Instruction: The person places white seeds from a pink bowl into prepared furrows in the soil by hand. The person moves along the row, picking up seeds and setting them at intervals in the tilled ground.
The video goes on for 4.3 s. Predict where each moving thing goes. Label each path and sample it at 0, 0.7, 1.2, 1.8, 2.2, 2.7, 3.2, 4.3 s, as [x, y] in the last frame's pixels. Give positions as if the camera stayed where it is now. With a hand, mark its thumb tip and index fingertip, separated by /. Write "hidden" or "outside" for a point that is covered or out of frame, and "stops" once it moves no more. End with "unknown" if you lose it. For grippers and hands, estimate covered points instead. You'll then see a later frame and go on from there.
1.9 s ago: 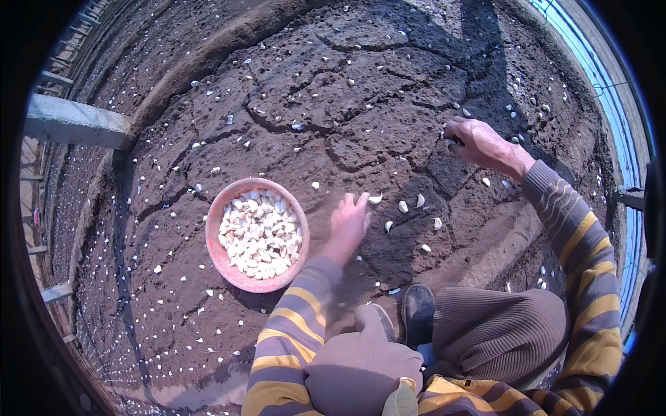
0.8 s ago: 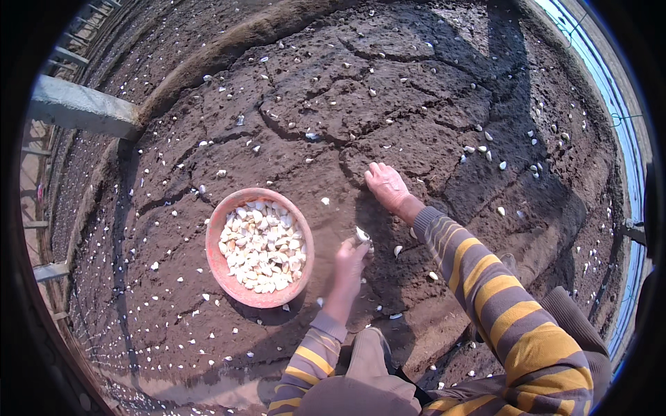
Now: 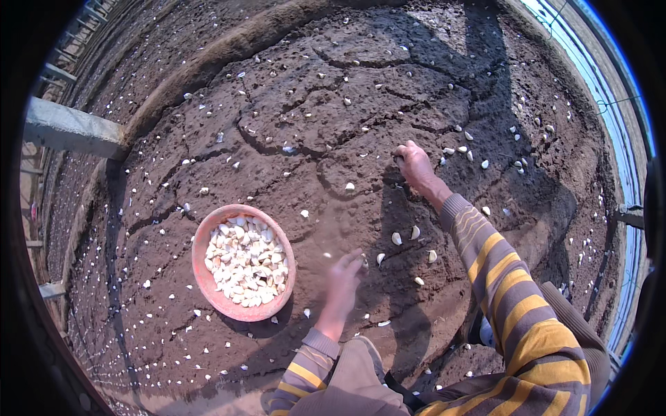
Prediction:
white garlic clove: [396, 238] [396, 238] [396, 238] [396, 238] [396, 238] [396, 238] [396, 238] [400, 258]
white garlic clove: [415, 232] [415, 232] [415, 232] [415, 232] [418, 222] [422, 209] [412, 188] hidden
left hand: [360, 258]/[361, 250] [350, 258]/[348, 250] [315, 267]/[313, 259] [275, 265]/[264, 257] [276, 260]/[262, 251] [278, 262]/[268, 255] stops
right hand: [399, 159]/[398, 155] [365, 244]/[365, 235] [383, 238]/[387, 230] [378, 233]/[375, 230] [390, 236]/[391, 228] [422, 212]/[425, 206] [416, 194]/[419, 188] [401, 263]/[399, 255]

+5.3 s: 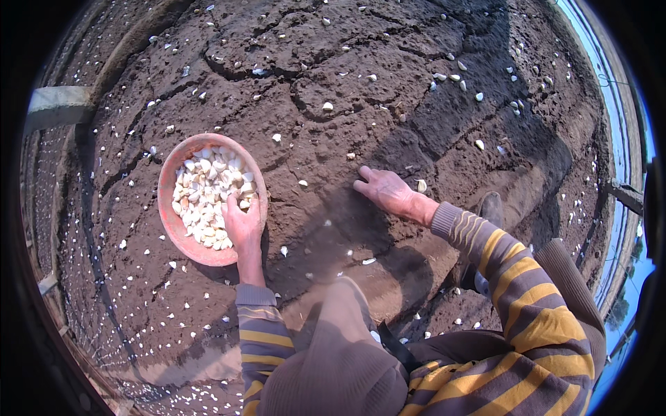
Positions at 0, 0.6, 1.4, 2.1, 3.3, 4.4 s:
white garlic clove: [360, 179] [373, 195] [373, 195] [373, 195] [373, 195] hidden
white garlic clove: [406, 213] [406, 213] [406, 213] [406, 213] [411, 182] [413, 129]
right hand: [367, 190]/[365, 185] [403, 237]/[402, 233] [428, 193]/[433, 183] [443, 208]/[439, 203] [422, 177]/[414, 178] [416, 125]/[412, 130]

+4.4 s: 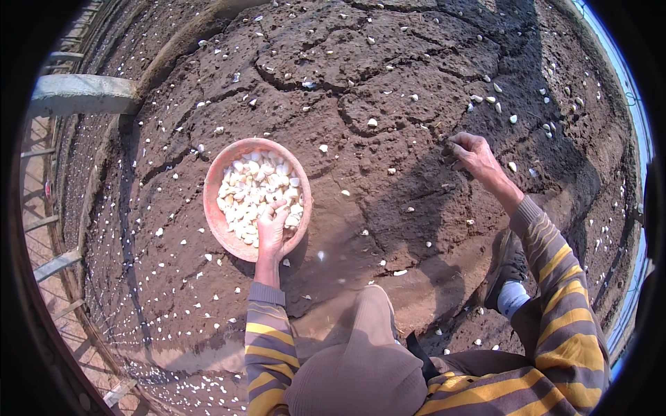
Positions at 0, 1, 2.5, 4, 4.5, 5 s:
pink bowl of garlic cloves: [257, 200] [257, 200] [257, 200] [363, 160] [358, 161] [358, 161]
white garlic clove: hidden [397, 199] [472, 165] hidden hidden hidden
handful of garlic cloves: [277, 209] [380, 225] [381, 222] hidden [342, 260] [454, 203]
white garlic clove: [477, 99] [477, 99] [477, 99] [477, 99] [468, 101] [443, 91]
left hand: [286, 207]/[286, 201] [379, 202]/[385, 190] [375, 220]/[381, 205] [344, 218]/[350, 220] [343, 241]/[348, 248] [455, 195]/[452, 189]
right hand: [452, 145]/[448, 149] [405, 203]/[396, 197] [476, 167]/[477, 163] [537, 149]/[537, 145] [473, 105]/[473, 100] [446, 94]/[444, 90]

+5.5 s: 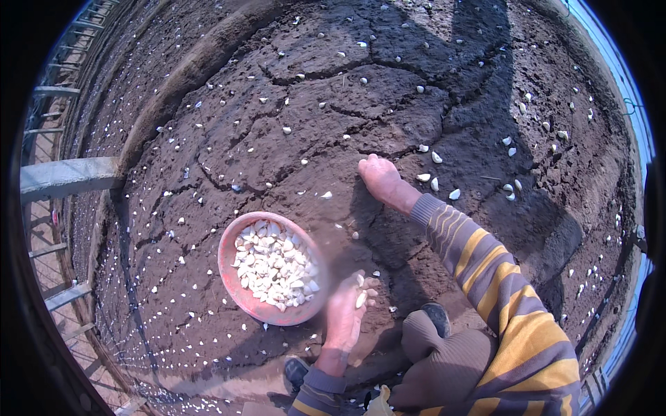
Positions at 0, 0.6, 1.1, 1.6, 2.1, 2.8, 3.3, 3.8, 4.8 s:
handful of garlic cloves: [361, 294] [371, 292] [376, 286] [382, 290] [384, 287] [365, 296] [370, 298] stops
white garlic clove: [424, 177] [424, 177] [424, 177] [424, 177] [424, 177] [413, 198] [405, 214] hidden hidden
small white garlic clove: [423, 148] [421, 143] [409, 135] [417, 146] stops
left hand: [355, 284]/[361, 273] [370, 278]/[375, 272] [375, 273]/[380, 267] [381, 276]/[386, 270] [383, 275]/[388, 268] [363, 287]/[365, 279] [368, 289]/[370, 280] stops
right hand: [369, 176]/[366, 172] [421, 146]/[428, 142] [416, 140]/[418, 135] [420, 145]/[423, 140] [420, 151]/[417, 149] [428, 185]/[427, 175] [411, 214]/[406, 209] [420, 220]/[420, 215] [441, 293]/[441, 288]

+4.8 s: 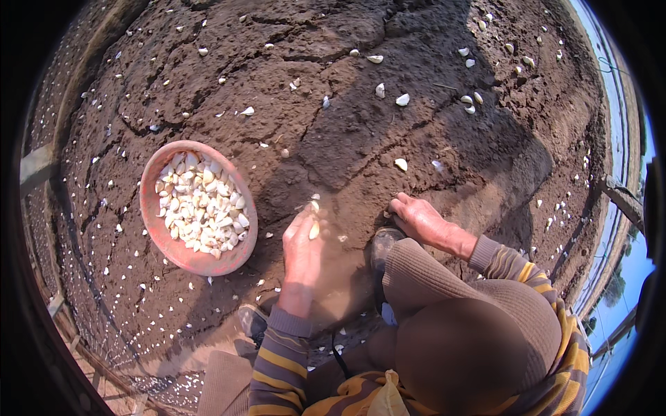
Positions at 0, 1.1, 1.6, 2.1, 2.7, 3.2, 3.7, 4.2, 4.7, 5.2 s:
handful of garlic cloves: [314, 226] [315, 226] [314, 226] [331, 227] [320, 229] [326, 228] [334, 221] [335, 218] [332, 221] [332, 224]
white garlic clove: [380, 90] [380, 90] [380, 90] [380, 90] [380, 90] [380, 91] [433, 172] [429, 174] stops
white garlic clove: [402, 100] [402, 100] [402, 100] [402, 100] [402, 100] [402, 100] [402, 100] [402, 100] [402, 100] [408, 139]
white garlic clove: hidden hidden hidden [337, 200] [332, 160] [329, 129] stops
left hand: [309, 213]/[313, 205] [310, 214]/[314, 205] [310, 213]/[311, 204] [327, 210]/[328, 202] [316, 213]/[321, 205] [325, 212]/[325, 205] [333, 203]/[335, 195] [334, 202]/[335, 193] [333, 204]/[335, 195] [333, 207]/[334, 200]
right hand: [399, 218]/[398, 212] [400, 174]/[404, 163] [373, 185]/[373, 180] [338, 203]/[337, 197] [337, 136]/[335, 132] [380, 90]/[390, 86] [436, 178]/[435, 166] [429, 176]/[431, 172] [417, 133]/[422, 126] [408, 139]/[411, 132]

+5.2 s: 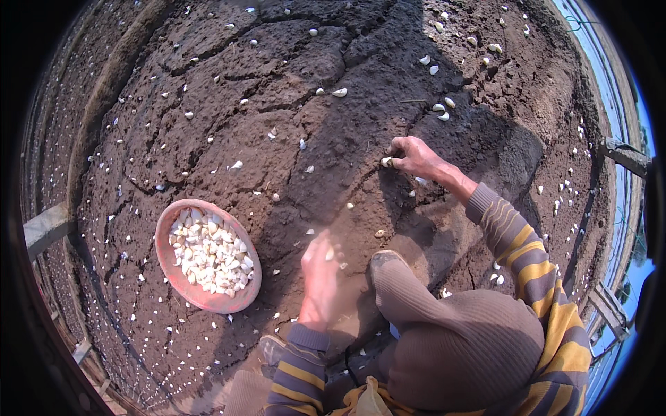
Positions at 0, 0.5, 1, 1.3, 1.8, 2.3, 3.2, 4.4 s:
white garlic clove: [438, 107] [438, 107] [438, 107] [438, 107] [445, 131] [451, 152] [446, 161] [446, 161]
white garlic clove: [443, 116] [443, 116] [443, 116] [443, 116] [443, 116] [443, 116] [441, 114] [418, 132]
left hand: [327, 239]/[328, 232] [324, 240]/[330, 232] [319, 246]/[324, 238] [328, 244]/[332, 236] [330, 237]/[331, 230] [336, 230]/[336, 224] stops
right hand: [389, 161]/[391, 153] [378, 144]/[379, 140] [353, 104]/[351, 98] [363, 122]/[360, 120] [429, 108]/[428, 104] [454, 152]/[455, 149] [446, 122]/[445, 117] [447, 107]/[451, 100]

